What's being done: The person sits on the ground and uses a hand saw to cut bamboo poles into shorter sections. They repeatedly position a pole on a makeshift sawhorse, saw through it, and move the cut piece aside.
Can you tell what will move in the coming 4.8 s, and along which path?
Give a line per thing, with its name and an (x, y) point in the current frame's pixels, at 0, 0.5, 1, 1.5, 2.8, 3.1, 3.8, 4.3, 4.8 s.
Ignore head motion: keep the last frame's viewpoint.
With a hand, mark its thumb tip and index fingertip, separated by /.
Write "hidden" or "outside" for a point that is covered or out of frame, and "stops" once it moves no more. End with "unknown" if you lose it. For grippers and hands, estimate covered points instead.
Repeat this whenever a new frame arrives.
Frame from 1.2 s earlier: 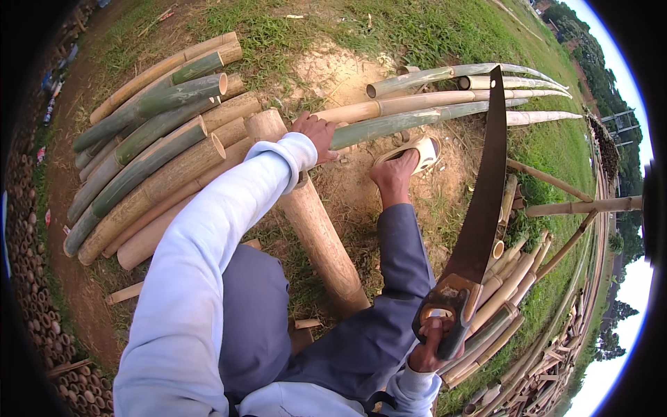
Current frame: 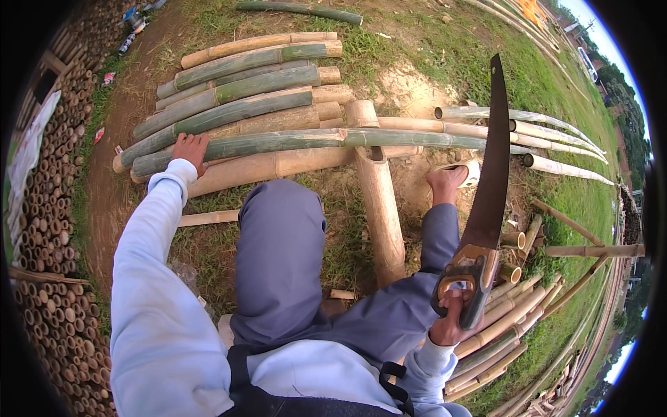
hand saw: (486, 208) (402, 196) (408, 188) (429, 175) (406, 194) (413, 192) (362, 187) (376, 188) (374, 191)
long green bamboo pole: (349, 137) (368, 140) stops
thin tan bamboo measuring stick: (224, 217) (224, 217) (219, 214) (193, 192) (280, 146) (276, 145) (225, 159) (216, 161) (215, 162)
left hand: (204, 165)/(203, 136) (254, 212)/(256, 191) (255, 213)/(257, 203) (282, 191)/(268, 167) (312, 163)/(301, 141) (290, 163)/(292, 142) (265, 170)/(269, 146) (273, 157)/(269, 143) (269, 150)/(269, 138)
right hand: (456, 290)/(458, 297) (407, 280)/(412, 284) (413, 280)/(419, 284) (428, 272)/(430, 276) (406, 263)/(410, 257) (412, 261)/(416, 256) (368, 253)/(373, 255) (374, 264)/(381, 258) (375, 266)/(380, 270)

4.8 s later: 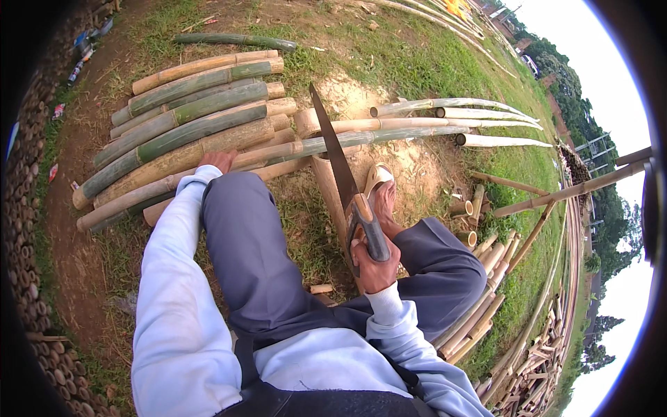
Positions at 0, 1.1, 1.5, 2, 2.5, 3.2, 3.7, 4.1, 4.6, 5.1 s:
hand saw: (343, 177) (330, 173) (327, 172) (325, 181) (327, 191) (317, 143) (317, 153) (333, 197) (331, 198) (323, 188)
thin tan bamboo measuring stick: (196, 172) (194, 163) (199, 162) (197, 164) (197, 164) (203, 160) (199, 160) (196, 164) (193, 163) (191, 157)
right hand: (356, 240)/(361, 243) (345, 224)/(347, 222) (343, 224)/(344, 218) (342, 234)/(341, 224) (346, 248)/(345, 238) (329, 193)/(333, 198) (331, 208)/(335, 209) (357, 256)/(356, 245) (357, 261)/(357, 251) (341, 245)/(343, 238)

